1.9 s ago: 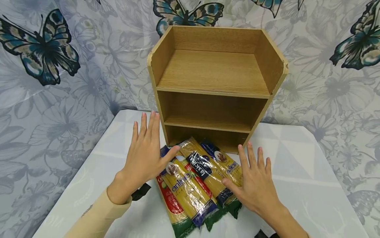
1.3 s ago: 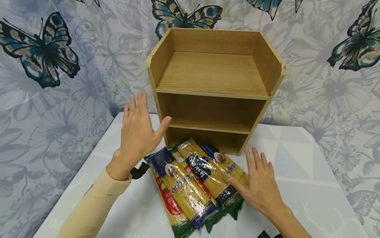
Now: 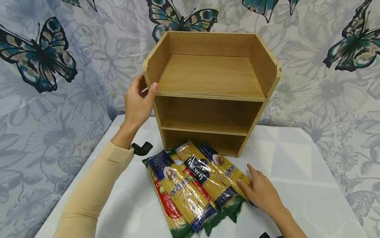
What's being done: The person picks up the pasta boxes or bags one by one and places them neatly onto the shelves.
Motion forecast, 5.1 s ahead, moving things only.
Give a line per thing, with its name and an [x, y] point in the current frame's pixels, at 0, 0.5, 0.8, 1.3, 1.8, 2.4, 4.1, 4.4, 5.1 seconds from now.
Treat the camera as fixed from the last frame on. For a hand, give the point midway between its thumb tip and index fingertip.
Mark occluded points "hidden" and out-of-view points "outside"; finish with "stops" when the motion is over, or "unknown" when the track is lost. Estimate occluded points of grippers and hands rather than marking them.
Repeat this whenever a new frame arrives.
yellow and blue Ankara spaghetti bag: [227, 171] [227, 171] [228, 172] [228, 171] [228, 173] [229, 174] [241, 185] [244, 183] [262, 154]
right hand: [243, 173] [245, 180] [248, 184] [247, 185] [243, 191] [246, 193] [260, 205] [265, 205] [283, 179]

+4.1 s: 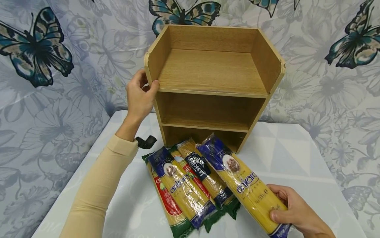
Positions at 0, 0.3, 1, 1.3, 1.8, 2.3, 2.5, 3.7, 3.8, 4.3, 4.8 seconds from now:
yellow and blue Ankara spaghetti bag: [245, 182] [249, 181] [269, 152] [266, 141] [264, 130] [265, 117] [264, 112] [258, 97] [258, 97] [257, 95] [254, 88]
right hand: [262, 202] [267, 202] [286, 177] [283, 165] [279, 153] [278, 138] [275, 132] [269, 124] [269, 125] [265, 120] [262, 111]

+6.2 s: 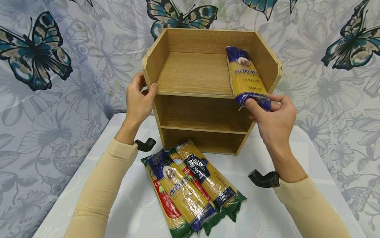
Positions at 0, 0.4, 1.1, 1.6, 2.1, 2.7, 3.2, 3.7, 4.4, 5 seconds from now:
right hand: [258, 99] [259, 97] [259, 98] [261, 111] [249, 134] [229, 163] [222, 178] [219, 185] [216, 191] [214, 190]

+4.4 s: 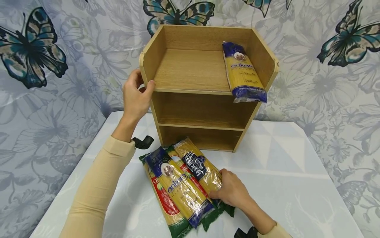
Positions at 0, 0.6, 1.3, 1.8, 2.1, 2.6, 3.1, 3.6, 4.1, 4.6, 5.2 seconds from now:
La Sicilia spaghetti bag with navy label: [201, 171] [200, 171] [202, 176] [203, 180] [203, 178] [208, 175] [217, 162] [216, 138] [218, 119] [215, 112] [211, 104]
right hand: [214, 188] [212, 186] [211, 192] [214, 195] [213, 196] [221, 195] [229, 184] [225, 160] [223, 142] [217, 134] [217, 124]

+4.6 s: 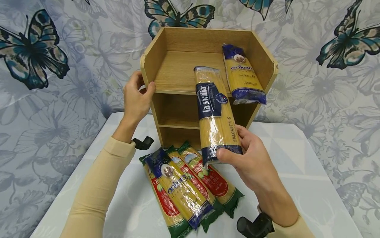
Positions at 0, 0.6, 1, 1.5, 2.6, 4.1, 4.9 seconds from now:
La Sicilia spaghetti bag with navy label: [216, 114] [212, 105] [212, 98] [212, 89] [212, 77] [213, 69] [214, 69]
right hand: [217, 135] [217, 125] [217, 118] [218, 111] [220, 99] [222, 88] [220, 115]

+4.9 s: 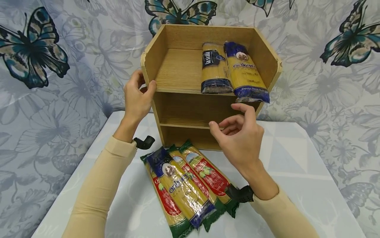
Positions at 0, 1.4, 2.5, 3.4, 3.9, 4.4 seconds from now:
right hand: [222, 114] [190, 186] [188, 199] stops

